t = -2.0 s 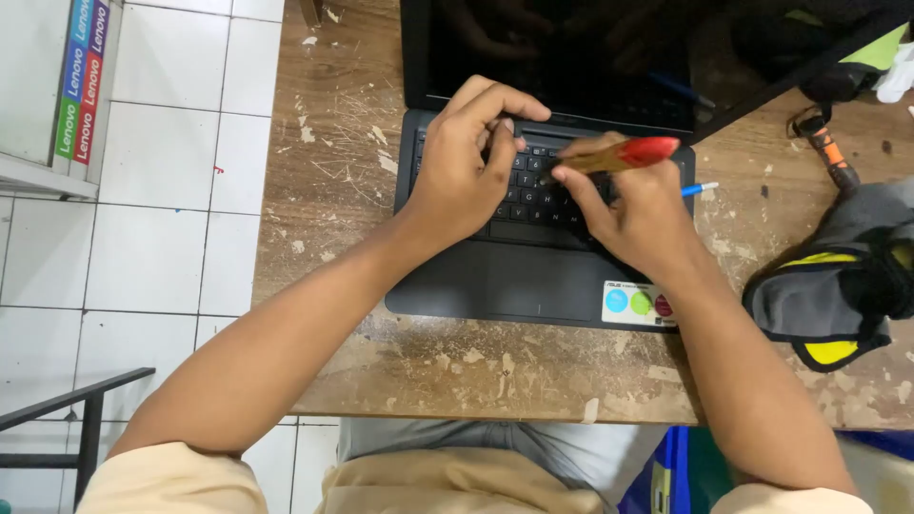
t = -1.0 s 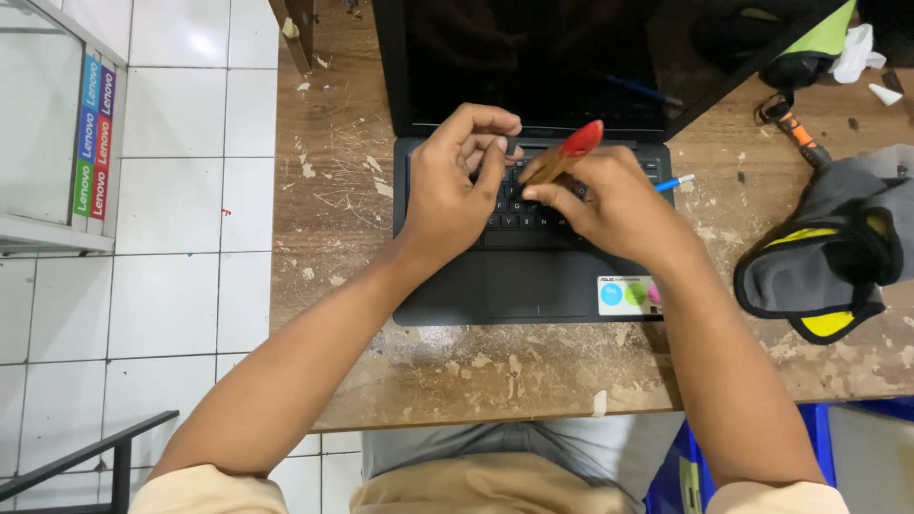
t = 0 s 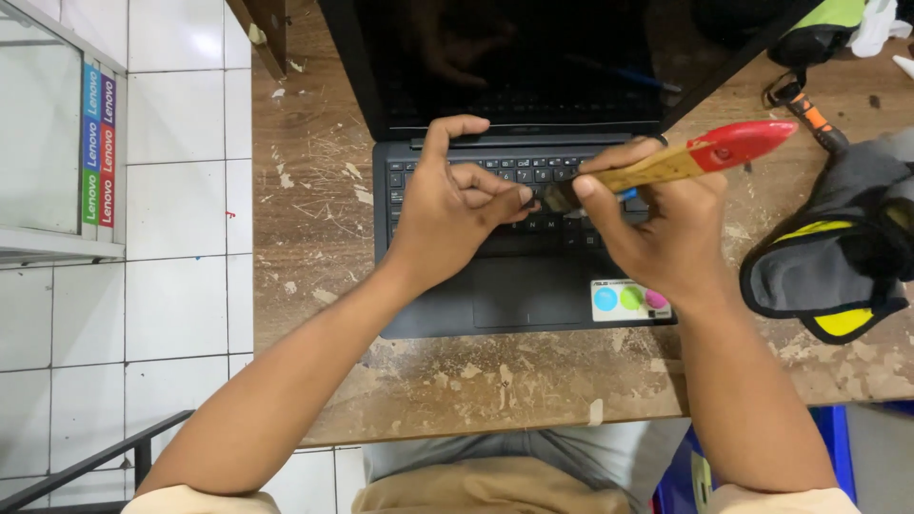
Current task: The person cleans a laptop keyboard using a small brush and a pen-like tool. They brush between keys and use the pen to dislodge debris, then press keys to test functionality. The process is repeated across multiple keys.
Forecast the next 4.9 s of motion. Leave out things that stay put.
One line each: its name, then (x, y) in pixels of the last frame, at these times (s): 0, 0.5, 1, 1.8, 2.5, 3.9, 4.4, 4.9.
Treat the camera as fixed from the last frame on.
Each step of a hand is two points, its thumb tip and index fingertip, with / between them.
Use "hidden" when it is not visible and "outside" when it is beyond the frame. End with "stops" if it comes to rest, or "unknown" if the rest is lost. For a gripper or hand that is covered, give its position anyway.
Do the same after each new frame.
wooden paintbrush with red-tipped handle: (668, 166) (668, 189) (651, 189) (667, 191) (607, 181) (625, 189) (607, 193) (679, 208)
left hand: (526, 193)/(490, 136) (531, 198)/(496, 137) (532, 196)/(503, 142) (519, 190)/(513, 154) (530, 192)/(519, 170) (535, 199)/(499, 183) (547, 217)/(548, 181) (534, 216)/(505, 184)
right hand: (581, 174)/(589, 173) (579, 187)/(586, 178) (568, 191)/(574, 193) (581, 191)/(590, 177) (556, 187)/(564, 189) (565, 187)/(569, 186) (543, 203)/(551, 195) (580, 193)/(584, 190)

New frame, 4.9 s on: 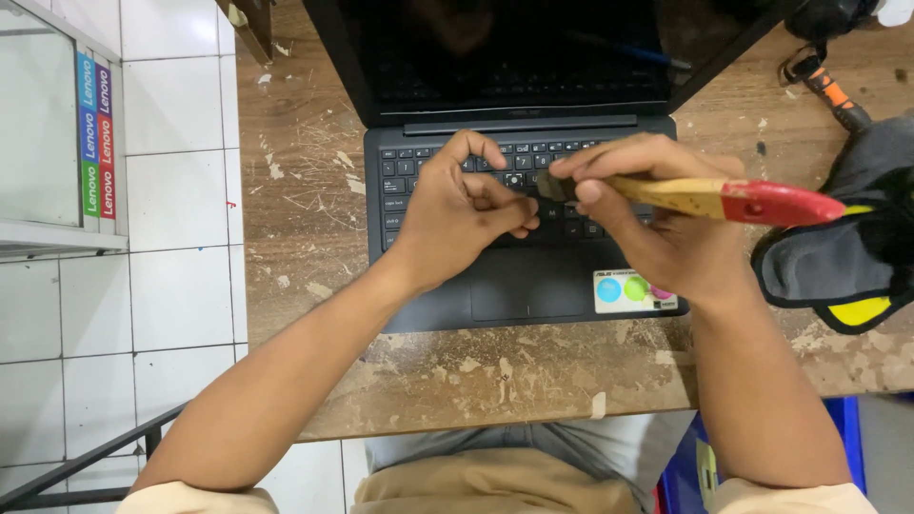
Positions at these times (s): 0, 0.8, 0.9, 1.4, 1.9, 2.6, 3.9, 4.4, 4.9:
wooden paintbrush with red-tipped handle: (685, 197) (614, 185) (659, 201) (613, 189) (622, 172) (659, 175) (583, 158) (595, 190) (595, 190)
small black keycap: (538, 206) (541, 212) (541, 211) (545, 209) (546, 202) (538, 208) (511, 158) (528, 177) (518, 171)
left hand: (532, 205)/(502, 172) (532, 213)/(497, 182) (531, 214)/(496, 182) (543, 221)/(507, 194) (542, 214)/(518, 189) (538, 209)/(508, 180) (505, 163)/(485, 167) (528, 185)/(522, 176) (502, 172)/(509, 171)
right hand: (579, 181)/(584, 179) (565, 195)/(565, 189) (562, 195)/(562, 193) (560, 205)/(558, 188) (555, 196)/(554, 198) (573, 170)/(573, 173) (577, 177)/(610, 125) (534, 186)/(529, 164) (540, 169)/(535, 166)

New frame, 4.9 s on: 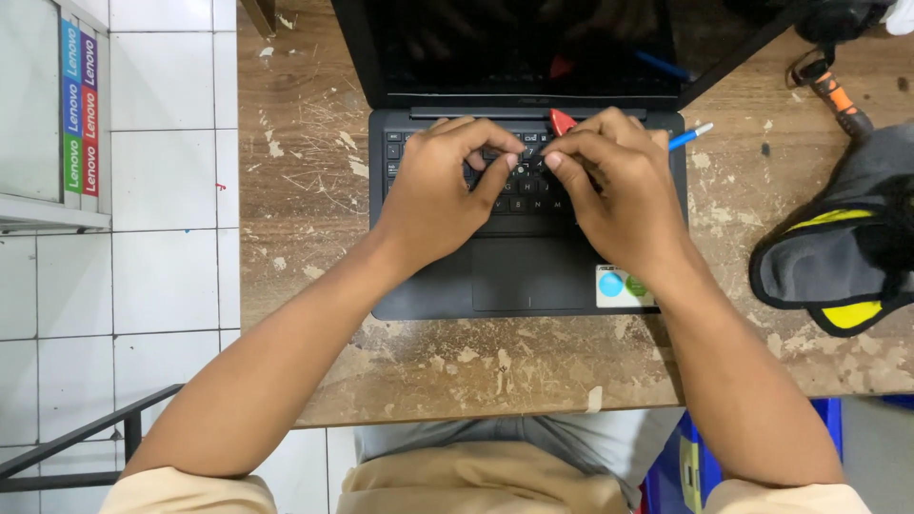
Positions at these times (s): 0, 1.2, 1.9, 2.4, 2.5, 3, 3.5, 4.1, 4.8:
wooden paintbrush with red-tipped handle: (574, 136) (548, 146) (634, 184) stops
small black keycap: (533, 157) (523, 165) (514, 165) (508, 170) (510, 170) (510, 170) (510, 170) (520, 166) (524, 168)
left hand: (514, 159)/(522, 158) (508, 164)/(512, 172) (494, 173)/(507, 160) (491, 172)/(501, 159) (493, 164)/(496, 153) (493, 165)/(496, 153) (491, 159)/(490, 158) (491, 155)/(493, 155) (477, 178)/(519, 165)
right hand: (552, 158)/(546, 155) (542, 165)/(538, 152) (532, 160)/(519, 158) (556, 177)/(527, 182) (550, 182)/(521, 176) (570, 188)/(521, 178) (591, 156)/(540, 152) (568, 178)/(522, 160) (591, 161)/(551, 174)

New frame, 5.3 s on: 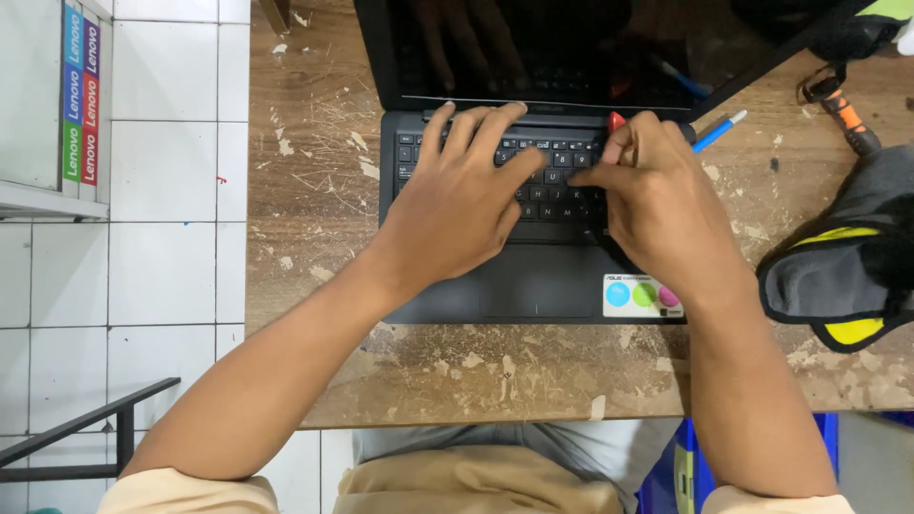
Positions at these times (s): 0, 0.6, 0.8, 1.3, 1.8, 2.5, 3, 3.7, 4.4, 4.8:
blue and silver pen-like craft knife: (700, 146) (697, 146) (700, 155) (697, 141) (754, 139) (727, 116) (665, 125) (642, 130) (626, 148) (622, 151)
left hand: (505, 195)/(529, 169) (490, 203)/(525, 185) (499, 204)/(522, 188) (504, 197)/(536, 186) (501, 169)/(517, 166) (496, 199)/(530, 183) (522, 220)/(530, 183) (485, 185)/(504, 172) (483, 186)/(509, 169) (484, 191)/(519, 178)
right hand: (606, 168)/(575, 180) (673, 148)/(709, 139) (687, 151)/(699, 154) (683, 144)/(712, 131) (742, 178)/(767, 124) (652, 145)/(682, 106) (604, 150)/(628, 123) (599, 147)/(610, 126) (577, 164)/(594, 148) (573, 167)/(588, 152)

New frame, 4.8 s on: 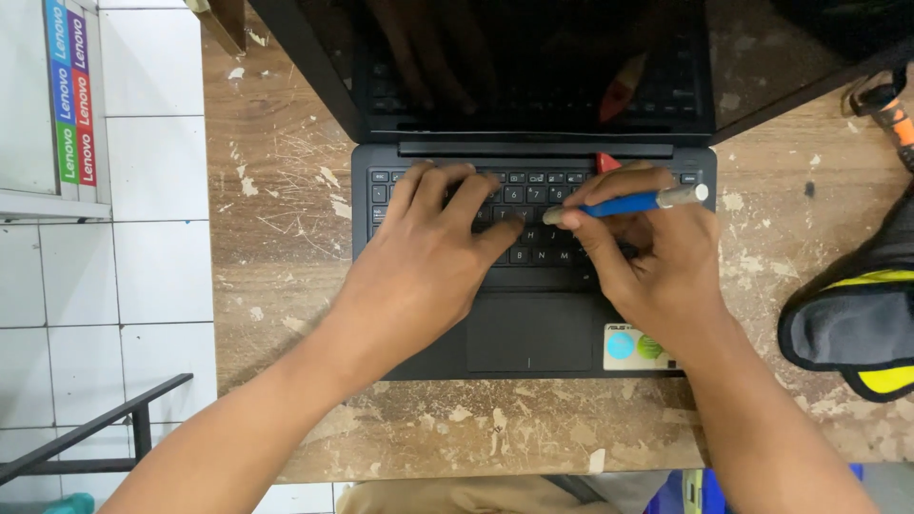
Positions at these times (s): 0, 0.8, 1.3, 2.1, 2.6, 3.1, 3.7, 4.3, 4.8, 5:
blue and silver pen-like craft knife: (626, 204) (689, 184) (668, 178) (634, 209) (624, 213) (642, 208) (653, 255) (659, 227) stops
left hand: (468, 238)/(507, 222) (498, 270)/(527, 224) (511, 264)/(531, 227) (544, 223)/(540, 204) (546, 217)/(536, 204) (543, 223)/(539, 207) (542, 220)/(543, 206) stops
right hand: (569, 216)/(586, 199) (621, 186)/(646, 183) (605, 185)/(633, 182) (589, 214)/(602, 195) (590, 220)/(594, 196) (589, 219)/(633, 143) (626, 213)/(650, 185) (615, 235)/(611, 213) stops

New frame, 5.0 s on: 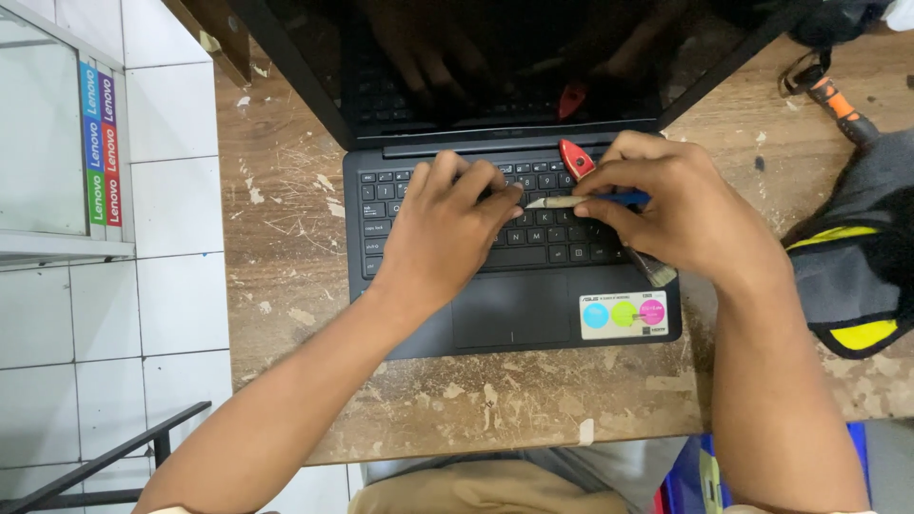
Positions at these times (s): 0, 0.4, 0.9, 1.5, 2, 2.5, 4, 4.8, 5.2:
wooden paintbrush with red-tipped handle: (614, 213) (614, 213) (614, 213) (614, 213) (614, 213) (614, 213) (584, 194) (624, 221) (629, 202)
blue and silver pen-like craft knife: (618, 198) (617, 195) (628, 192) (656, 186) (689, 214) hidden (736, 198) stops
small black keycap: (523, 200) (523, 200) (521, 195) hidden hidden hidden (505, 171) (509, 192) (522, 205)
left hand: (512, 205)/(514, 193) (518, 202)/(513, 191) (518, 197)/(509, 197) (504, 193)/(491, 220) (495, 186)/(494, 216) (525, 183)/(501, 193) (497, 176)/(496, 185) (508, 186)/(499, 219) (524, 199)/(510, 233)
right hand: (580, 206)/(577, 196) (577, 204)/(574, 194) (595, 200)/(593, 190) (659, 188)/(659, 181) (676, 194)/(690, 166) (622, 230)/(635, 223) (549, 206)/(552, 189) (577, 214)/(599, 199) (585, 186)/(604, 184)

